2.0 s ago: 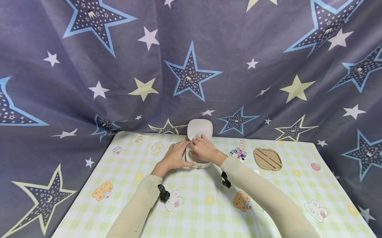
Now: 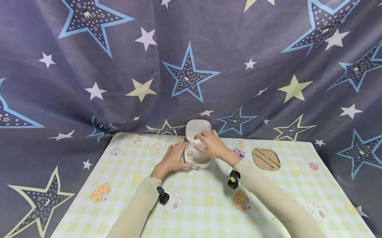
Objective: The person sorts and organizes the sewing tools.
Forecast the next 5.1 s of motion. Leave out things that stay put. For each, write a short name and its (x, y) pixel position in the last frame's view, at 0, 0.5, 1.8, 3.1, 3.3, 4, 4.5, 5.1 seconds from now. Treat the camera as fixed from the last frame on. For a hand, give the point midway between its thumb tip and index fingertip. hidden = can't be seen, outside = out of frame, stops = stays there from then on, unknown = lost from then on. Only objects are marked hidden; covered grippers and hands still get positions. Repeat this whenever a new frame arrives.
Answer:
right hand: (190, 142) (227, 134) (239, 152) (240, 153) stops

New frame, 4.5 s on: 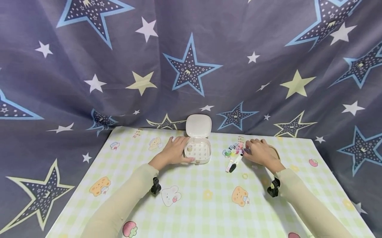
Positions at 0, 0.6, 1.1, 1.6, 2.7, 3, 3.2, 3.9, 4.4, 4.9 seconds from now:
purple thread spool: (247, 151) (247, 151) (248, 149) (236, 143) (205, 139) (202, 139) (200, 141) (196, 147) stops
right hand: (240, 150) (241, 151) (243, 148) (232, 141) (201, 137) (197, 138) (195, 140) (191, 146) stops

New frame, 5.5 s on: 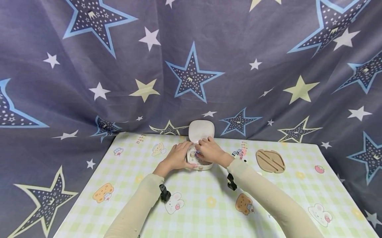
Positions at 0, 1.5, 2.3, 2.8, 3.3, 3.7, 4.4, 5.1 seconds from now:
right hand: (193, 153) (198, 145) (236, 142) (240, 150) (238, 150) (239, 153) (240, 154) (241, 155)

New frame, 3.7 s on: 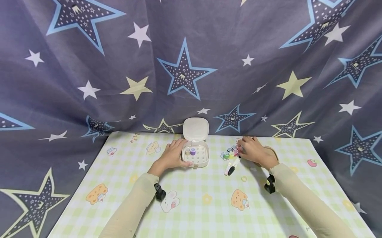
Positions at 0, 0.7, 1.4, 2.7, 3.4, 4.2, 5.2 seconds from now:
light pink thread spool: (239, 149) (242, 151) (242, 151) (244, 151) (242, 148) (222, 146) (202, 145)
right hand: (233, 150) (235, 151) (236, 152) (237, 152) (238, 147) (217, 144) (197, 143)

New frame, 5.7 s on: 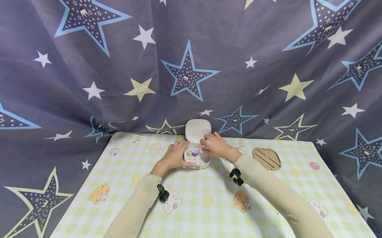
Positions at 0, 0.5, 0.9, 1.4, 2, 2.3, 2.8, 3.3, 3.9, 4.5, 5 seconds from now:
right hand: (199, 148) (197, 150) (195, 152) (196, 153) (199, 145) (214, 139) (233, 147) (233, 153) stops

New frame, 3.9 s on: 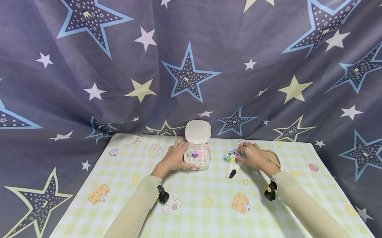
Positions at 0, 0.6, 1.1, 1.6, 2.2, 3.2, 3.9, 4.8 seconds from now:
magenta thread spool: (238, 155) (239, 155) (239, 155) (239, 156) (239, 155) (240, 155) (235, 148) (209, 143)
right hand: (232, 155) (233, 156) (233, 156) (234, 157) (233, 158) (234, 156) (231, 146) (205, 142)

